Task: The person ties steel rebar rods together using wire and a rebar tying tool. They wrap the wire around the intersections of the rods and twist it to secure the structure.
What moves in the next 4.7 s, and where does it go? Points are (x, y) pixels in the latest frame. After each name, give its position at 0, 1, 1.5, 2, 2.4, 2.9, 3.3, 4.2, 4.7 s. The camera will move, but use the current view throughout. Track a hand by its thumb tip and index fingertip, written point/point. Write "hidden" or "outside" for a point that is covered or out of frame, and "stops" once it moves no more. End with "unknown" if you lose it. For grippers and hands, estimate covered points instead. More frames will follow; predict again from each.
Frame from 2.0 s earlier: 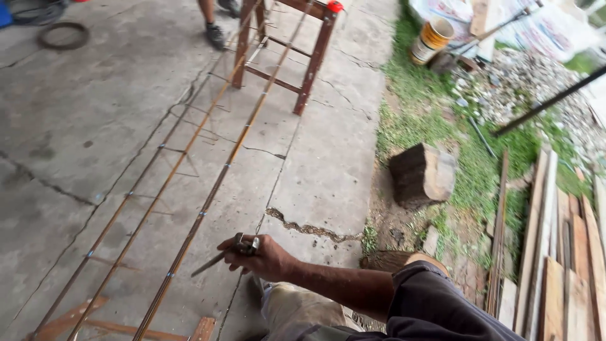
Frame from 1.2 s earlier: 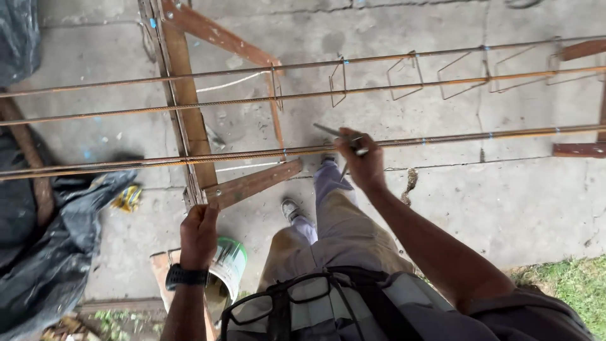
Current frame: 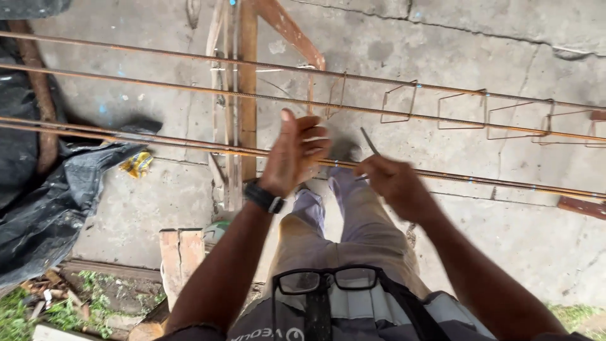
coil of tie wire: (308, 142) (492, 170) (496, 168) (488, 165) (492, 171) (492, 179) (490, 182) (480, 167) (477, 169)
long rusty rebar rod: (303, 102) (303, 102) (303, 102) (303, 102) (375, 87) (379, 82) (375, 84) (364, 93) (362, 95)
left hand: (287, 111)/(317, 120) (285, 54)/(293, 61) (290, 29)/(296, 36) (335, 55)/(322, 83) (352, 67)/(328, 100) (369, 66)/(336, 94) (359, 82)/(328, 92) (337, 90)/(334, 85) (337, 91)/(336, 87)
right hand: (366, 168)/(358, 174) (479, 121)/(462, 134) (483, 121)/(466, 132) (476, 120)/(460, 130) (475, 127)/(459, 136) (473, 135)/(458, 144) (470, 139)/(454, 147) (477, 124)/(460, 125) (470, 127)/(453, 128)

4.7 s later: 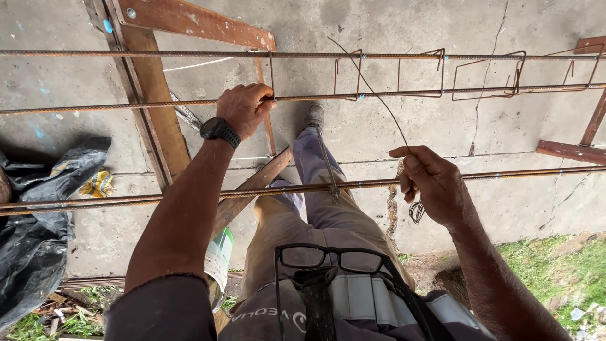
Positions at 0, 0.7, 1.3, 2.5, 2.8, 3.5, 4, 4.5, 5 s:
coil of tie wire: (417, 207) (304, 178) (260, 158) (270, 101) (272, 100) (265, 96) (256, 98) (271, 95) (265, 96)
long rusty rebar rod: (303, 98) (267, 98) stops
left hand: (271, 103)/(270, 96) (226, 86)/(246, 82) (241, 141)/(248, 138) (268, 117)/(267, 100) (273, 110)/(272, 93) (280, 106)/(282, 101) (282, 105)/(281, 103) (281, 107)/(278, 94) (282, 105)/(279, 99)
right hand: (408, 158)/(393, 155) (299, 147)/(278, 151) (269, 164)/(265, 164) (274, 87)/(274, 83) (275, 89)/(273, 85) (269, 71)/(266, 70) (268, 70)/(262, 66) (266, 74)/(269, 74) (274, 74)/(271, 82)

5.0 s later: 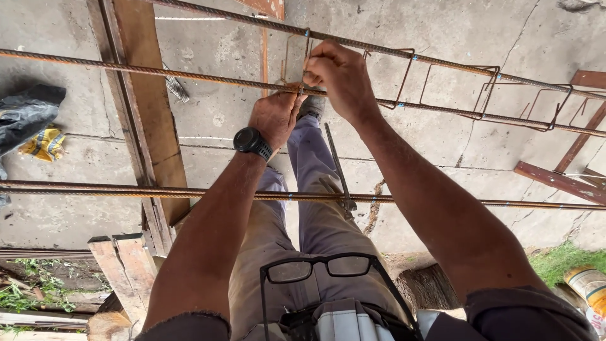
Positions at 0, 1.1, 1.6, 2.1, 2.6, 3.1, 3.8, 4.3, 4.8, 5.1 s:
coil of tie wire: (290, 85) (230, 81) (237, 82) (235, 85) (235, 95) (234, 128) (233, 184) (294, 91) (339, 188) (284, 162)
left hand: (304, 97)/(301, 89) (290, 98)/(292, 85) (284, 101)/(291, 87) (279, 104)/(292, 87) (294, 97)/(291, 85) (295, 99)/(292, 96) (298, 113)/(287, 105) (294, 106)/(289, 110) (298, 112)/(306, 107) (297, 114)/(306, 110)
right hand: (313, 62)/(306, 71) (307, 108)/(311, 98) (310, 86)/(299, 87) (310, 72)/(304, 68) (301, 93)/(302, 89) (296, 100)/(304, 98) (292, 92)/(295, 96) (299, 90)/(306, 103) (292, 89)/(301, 99) (346, 103)/(350, 109)

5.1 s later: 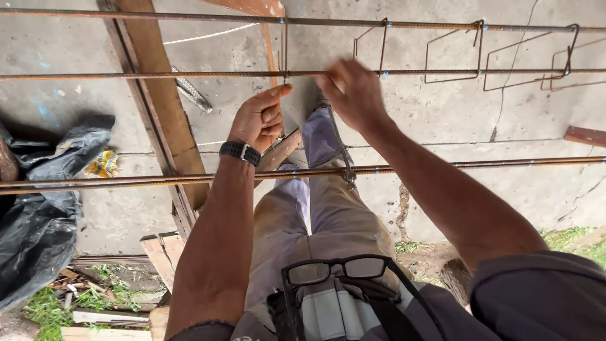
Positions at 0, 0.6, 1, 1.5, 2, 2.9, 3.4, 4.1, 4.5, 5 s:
long steel tying pincers: (342, 150) (340, 154) (362, 192) (416, 160) (479, 202) (309, 153) (298, 142) (297, 131) (288, 119) (281, 100)
coil of tie wire: (276, 140) (271, 132) (280, 149) (346, 160) (375, 173) (357, 218) (354, 221) (353, 229) (356, 160) hidden
left hand: (281, 94)/(290, 90) (276, 101)/(284, 99) (278, 150)/(280, 145) (282, 138)/(292, 142) (272, 137)/(281, 143) (267, 136)/(276, 143) (266, 137)/(275, 145) (272, 143)/(280, 151) (277, 139)/(279, 147) (319, 110)/(303, 134)
right hand: (321, 76)/(329, 81) (349, 191)/(341, 167) (370, 220)/(363, 206) (385, 209)/(383, 189) (464, 221)/(459, 211) (301, 184)/(304, 159) (291, 167)/(291, 146) (291, 152)/(286, 160) (279, 167)/(277, 171) (285, 171)/(295, 150)

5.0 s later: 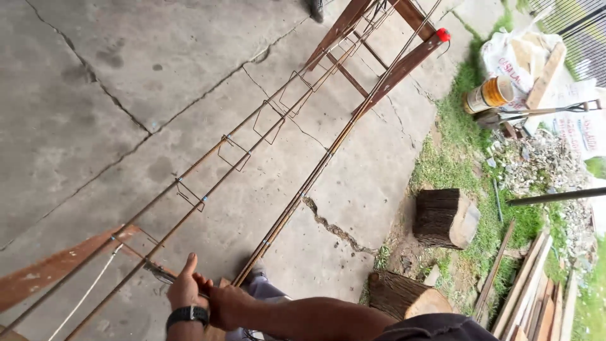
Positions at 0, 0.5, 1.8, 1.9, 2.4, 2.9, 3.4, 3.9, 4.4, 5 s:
long steel tying pincers: (169, 277) (191, 287) (194, 277) (195, 279) (196, 278) (194, 277) (192, 281) stops
left hand: (193, 253)/(197, 277) (174, 258)/(182, 280) (217, 262)/(209, 275) (211, 266)/(202, 281) (205, 257)/(207, 275) (202, 266)/(197, 282) (213, 268)/(205, 279) (188, 278)/(190, 289) (212, 266)/(195, 282) (190, 270)/(202, 276)
right hand: (212, 313)/(207, 293) (222, 315)/(213, 318) (228, 321)/(228, 318) (231, 325)/(229, 325) (237, 318)/(236, 315) (237, 323)/(246, 317) (226, 335)/(238, 323) (203, 323)/(213, 332) (222, 326)/(229, 325) (226, 323)/(225, 310)

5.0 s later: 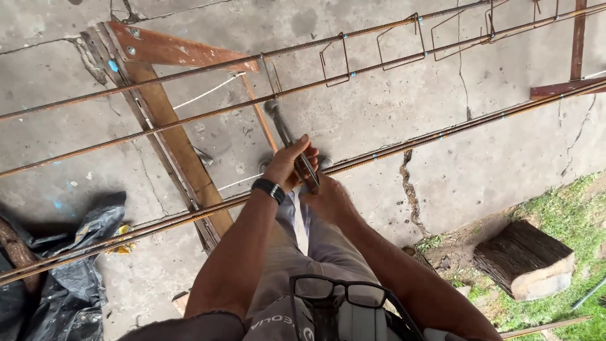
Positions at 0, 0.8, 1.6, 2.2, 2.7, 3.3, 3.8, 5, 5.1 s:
long steel tying pincers: (293, 147) (298, 151) (446, 63) (372, 61) (329, 40) stops
coil of tie wire: (289, 214) (284, 147) (229, 104) (250, 89) (232, 201) (234, 196) (219, 176) (212, 181) (213, 183)
left hand: (306, 135)/(309, 147) (292, 150)/(292, 165) (234, 122)/(247, 159) (253, 103)/(256, 111) (256, 91)/(259, 96) (256, 81)/(262, 83) (263, 74)/(260, 71) (264, 81)/(262, 74) (265, 81)/(262, 75)
right hand: (304, 198)/(307, 188) (324, 189)/(317, 187) (462, 47)/(453, 46) (371, 51)/(375, 44) (258, 59)/(269, 70) (253, 52)/(257, 60) (249, 43)/(247, 41) (267, 70)/(264, 64) (267, 68)/(261, 63)

